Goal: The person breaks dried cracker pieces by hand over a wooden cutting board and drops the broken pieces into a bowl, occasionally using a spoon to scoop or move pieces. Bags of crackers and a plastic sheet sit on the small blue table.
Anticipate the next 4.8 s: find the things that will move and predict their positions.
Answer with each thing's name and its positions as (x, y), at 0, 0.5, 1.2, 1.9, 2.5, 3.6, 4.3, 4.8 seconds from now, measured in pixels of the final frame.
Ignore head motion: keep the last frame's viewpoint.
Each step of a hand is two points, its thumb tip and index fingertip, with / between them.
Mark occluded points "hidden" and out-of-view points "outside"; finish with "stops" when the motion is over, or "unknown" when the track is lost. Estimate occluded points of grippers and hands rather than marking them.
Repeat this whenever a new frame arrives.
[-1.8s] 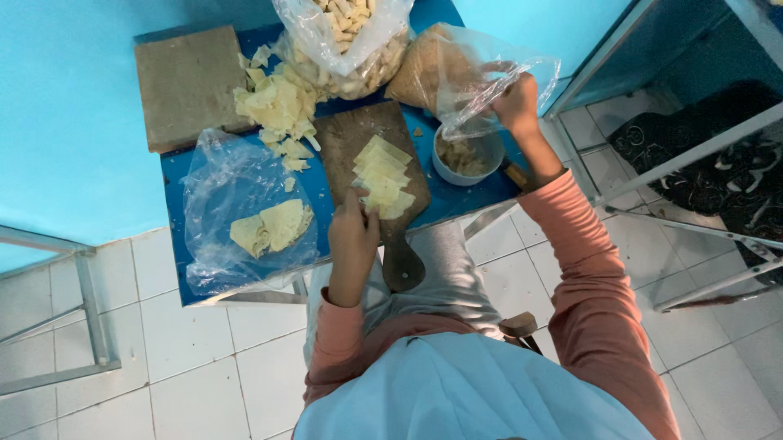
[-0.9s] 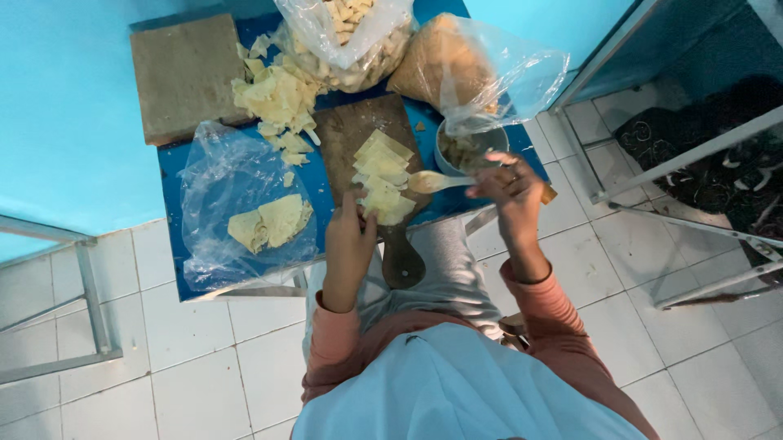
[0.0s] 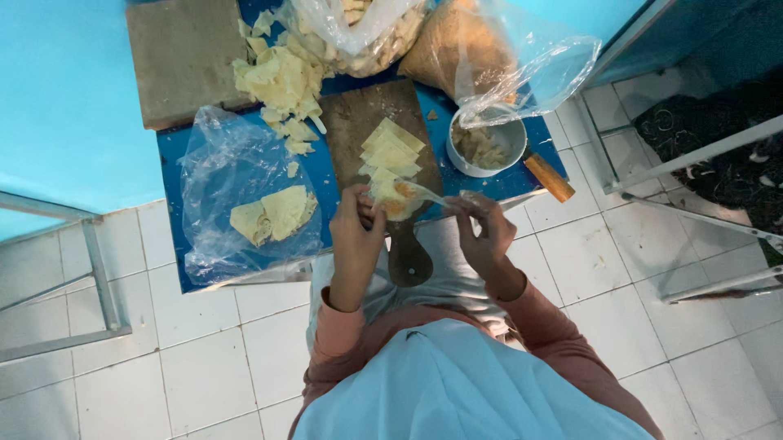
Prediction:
pale plastic spoon: (428, 196) (540, 95) (541, 98) (541, 98) (541, 98) (541, 98) (541, 98) (529, 108)
left hand: (382, 207)/(368, 188) (384, 210)/(370, 190) (384, 215)/(387, 206) (390, 211)/(387, 204) (394, 222)/(393, 208) (385, 201)/(383, 197) (387, 218)/(387, 207) (387, 218)/(386, 207)
right hand: (459, 208)/(466, 194) (545, 120)/(580, 93) (416, 206)/(423, 180) (407, 210)/(414, 198) (411, 216)/(401, 193) (405, 207)/(397, 185) (507, 156)/(511, 154) (537, 121)/(552, 105)

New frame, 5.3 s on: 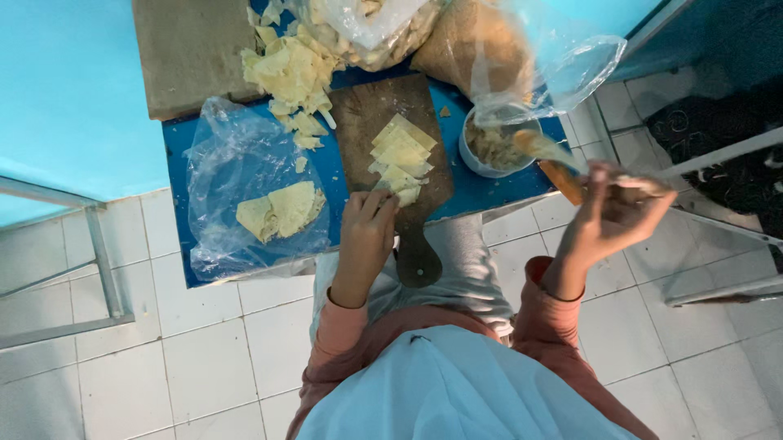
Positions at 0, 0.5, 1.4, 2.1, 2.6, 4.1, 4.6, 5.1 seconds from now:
pale plastic spoon: (558, 155) (427, 175) (442, 147) (561, 82) stops
thin yellow pastry wrapper: (403, 191) (404, 191) (401, 184) (401, 181) (399, 184) (394, 184) (397, 181) (397, 175)
left hand: (393, 212)/(396, 199) (396, 214)/(399, 200) (387, 211)/(395, 192) (392, 202)/(393, 189) (389, 192)/(393, 187) (379, 201)/(381, 193) (387, 177)/(388, 171) (383, 177)/(373, 145)
right hand: (599, 169)/(620, 182) (459, 163)/(468, 163) (480, 126)/(490, 123) (434, 188)/(438, 168) (413, 186)/(403, 162) (405, 185)/(398, 160) (399, 172)/(388, 142) (407, 157)/(409, 119)

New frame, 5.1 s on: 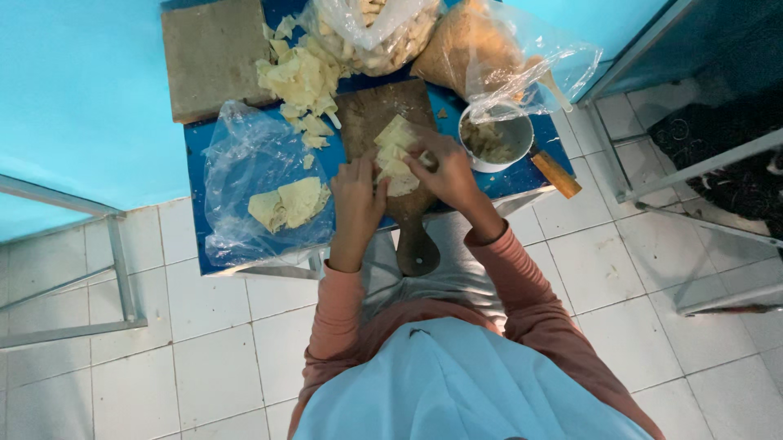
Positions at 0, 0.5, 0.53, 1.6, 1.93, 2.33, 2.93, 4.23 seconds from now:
thin yellow pastry wrapper: (400, 178) (408, 182) (408, 182) (411, 213) (410, 213) (408, 213) hidden hidden
left hand: (387, 181)/(377, 150) (406, 186)/(394, 155) (407, 187)/(396, 157) (412, 222)/(403, 208) (408, 219)/(399, 208) (407, 219)/(396, 211) (383, 196)/(383, 191) (392, 194)/(380, 181)
right hand: (410, 161)/(411, 126) (422, 182)/(417, 147) (423, 183)/(418, 148) (424, 221)/(427, 218) (418, 218)/(442, 205) (410, 221)/(426, 209) unknown

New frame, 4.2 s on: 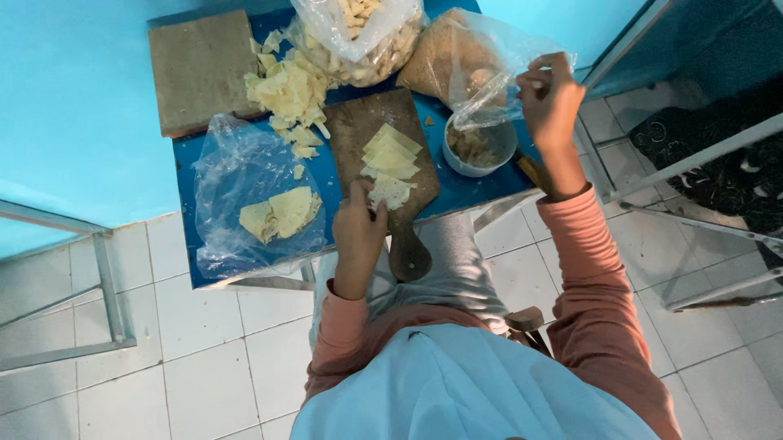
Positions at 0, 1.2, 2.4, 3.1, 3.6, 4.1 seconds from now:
pale plastic spoon: (524, 89) (525, 136) (413, 191) (475, 160) (537, 99) (538, 104)
right hand: (525, 76)/(536, 67) (550, 137)/(577, 132) (440, 195)/(451, 193) (505, 167)/(523, 170) (541, 114)/(576, 89) (412, 201)/(417, 178)

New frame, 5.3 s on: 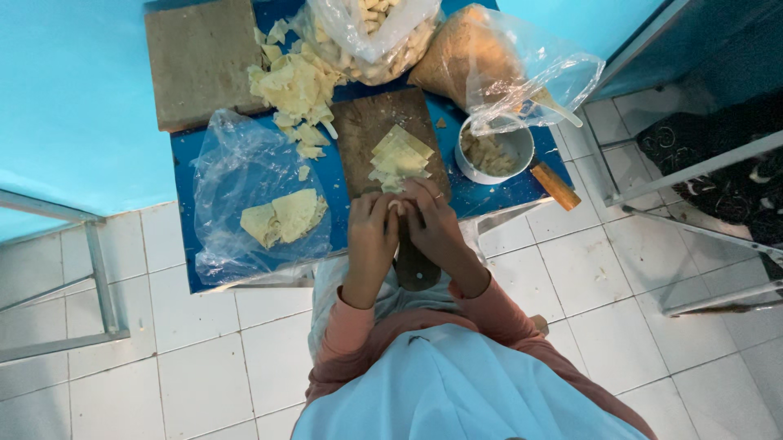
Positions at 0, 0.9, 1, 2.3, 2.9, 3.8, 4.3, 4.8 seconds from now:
thin yellow pastry wrapper: (395, 199) (395, 192) (395, 192) (390, 180) (390, 181) (393, 176) (437, 184) hidden
left hand: (394, 209)/(393, 196) (392, 208)/(392, 199) (392, 208)/(393, 198) (387, 195)/(391, 191) (387, 195)/(386, 188) (396, 189)/(378, 165) (386, 189)/(374, 166) (385, 178)/(366, 164)
right hand: (406, 205)/(407, 182) (408, 209)/(402, 190) (407, 207)/(400, 188) (402, 192)/(390, 165) (401, 190)/(392, 165) (406, 182)/(407, 149) (444, 177)/(414, 143) (534, 89)/(541, 72)

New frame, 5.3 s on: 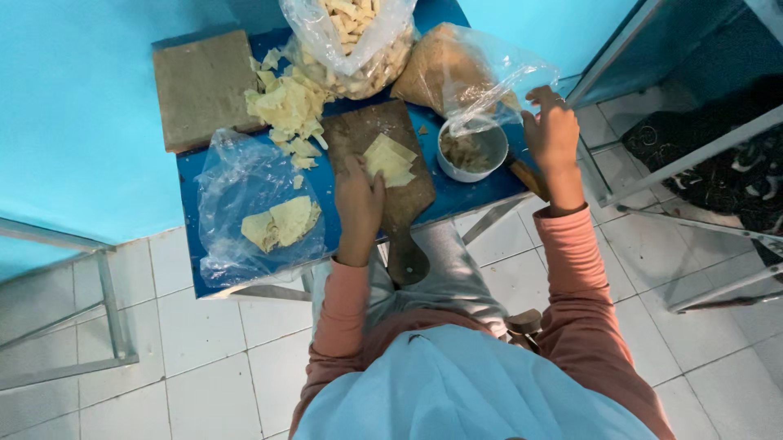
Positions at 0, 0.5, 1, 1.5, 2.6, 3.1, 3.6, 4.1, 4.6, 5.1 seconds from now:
pale plastic spoon: (519, 106) (517, 104) (486, 92) (514, 95) (408, 200) (407, 202) (444, 182) (521, 116) stops
thin yellow pastry wrapper: (391, 171) (394, 171) (390, 192) (391, 200) (390, 206) (388, 208) (388, 208) (389, 208) (391, 209) (384, 204)
left hand: (381, 174)/(363, 162) (377, 171)/(370, 171) (374, 191)/(370, 187) (376, 207)/(372, 199) (388, 208)/(366, 196) (385, 210)/(360, 194) (369, 213)/(364, 201) (374, 211)/(370, 202) (379, 222)/(381, 215) (384, 222)/(382, 210)
right hand: (525, 114)/(532, 96) (536, 100)/(542, 79) (502, 87)/(505, 74) (543, 87)/(564, 80) (435, 200)/(448, 194) (437, 202)/(451, 198) (480, 183)/(493, 183) (542, 120)/(561, 101) (414, 214)/(415, 186) (394, 221)/(394, 196)

